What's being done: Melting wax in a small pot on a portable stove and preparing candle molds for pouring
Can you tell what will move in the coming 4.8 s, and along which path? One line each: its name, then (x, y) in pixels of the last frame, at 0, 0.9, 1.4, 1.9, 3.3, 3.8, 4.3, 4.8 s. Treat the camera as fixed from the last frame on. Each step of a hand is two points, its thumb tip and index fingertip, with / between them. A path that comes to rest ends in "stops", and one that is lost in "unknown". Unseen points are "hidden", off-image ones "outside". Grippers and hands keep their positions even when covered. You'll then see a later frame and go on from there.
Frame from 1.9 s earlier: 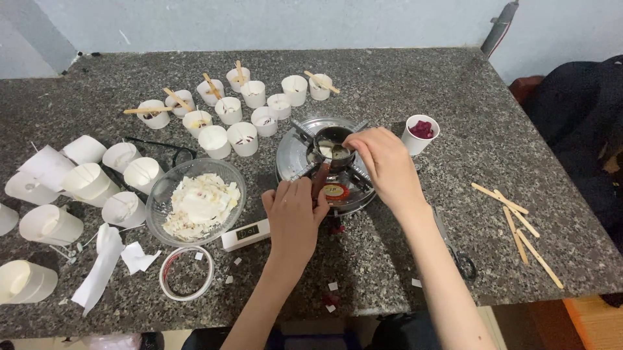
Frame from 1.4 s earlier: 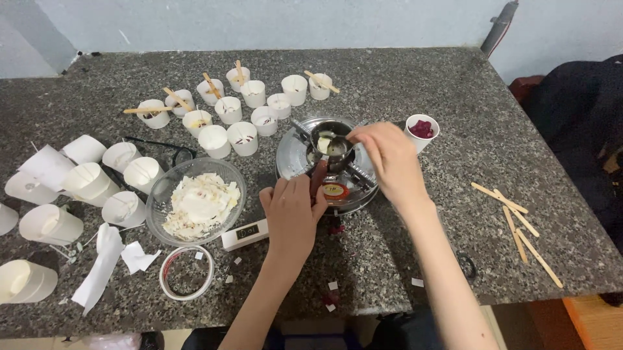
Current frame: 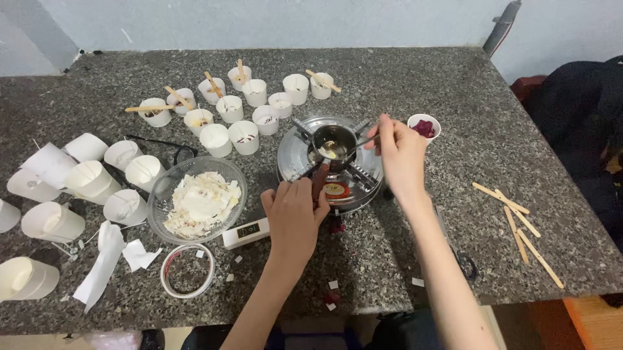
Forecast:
metal spoon: (358, 145) (347, 147) (351, 149) (343, 144) (358, 142) (342, 144) (352, 145) (358, 141)
right hand: (382, 118)/(367, 138) (364, 137)/(354, 145) (366, 135)/(359, 147) (357, 136)/(349, 142) (381, 119)/(365, 135) (352, 136)/(344, 139) (372, 125)/(360, 141) (373, 116)/(359, 137)

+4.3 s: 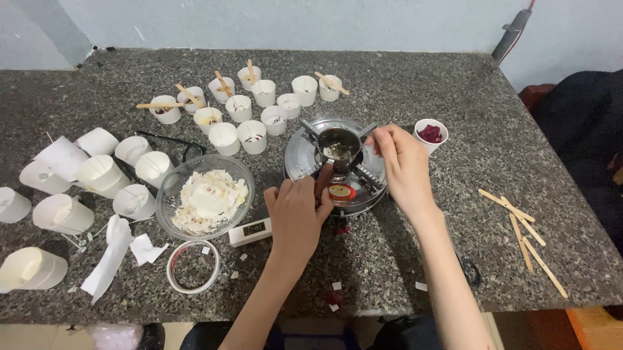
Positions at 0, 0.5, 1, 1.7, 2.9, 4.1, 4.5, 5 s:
metal spoon: (360, 148) (365, 144) (366, 138) (368, 142) (366, 140) (364, 144) (372, 131) (364, 128)
right hand: (380, 128)/(367, 143) (382, 120)/(367, 140) (398, 120)/(379, 133) (396, 122)/(377, 135) (382, 116)/(370, 137) (388, 121)/(369, 138) (409, 113)/(385, 126) (384, 112)/(370, 128)

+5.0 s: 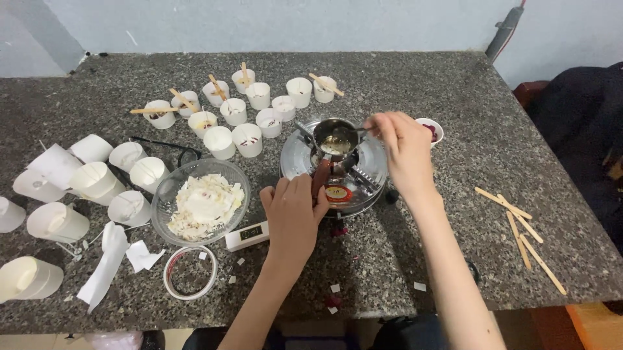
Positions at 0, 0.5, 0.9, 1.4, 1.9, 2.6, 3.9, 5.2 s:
metal spoon: (359, 129) (364, 142) (365, 131) (360, 137) (364, 144) (361, 137) stops
right hand: (379, 113)/(366, 129) (393, 119)/(373, 135) (399, 113)/(376, 128) (380, 121)/(365, 136) (385, 117)/(368, 138) (381, 119)/(366, 135) (379, 117)/(364, 136) (392, 116)/(373, 131)

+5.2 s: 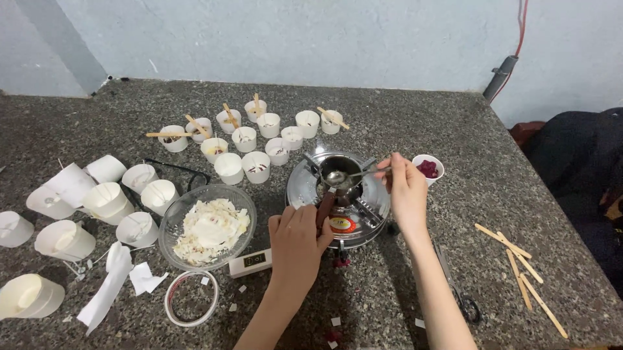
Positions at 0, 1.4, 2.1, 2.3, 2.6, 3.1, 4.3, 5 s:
right hand: (396, 155)/(378, 167) (401, 157)/(382, 168) (384, 155)/(372, 168) (389, 153)/(375, 169) (383, 159)/(368, 173) (389, 153)/(374, 170) (368, 166)/(366, 169) (383, 156)/(371, 169)

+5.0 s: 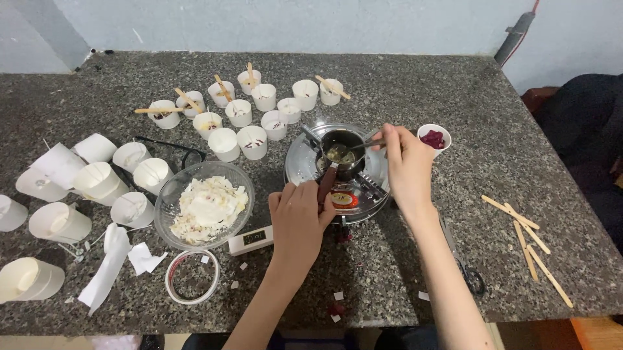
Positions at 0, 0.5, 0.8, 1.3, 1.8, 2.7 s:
right hand: (387, 126)/(374, 141) (411, 121)/(390, 134) (395, 126)/(382, 136) (393, 117)/(381, 136) (395, 130)/(378, 142) (390, 130)/(375, 141)

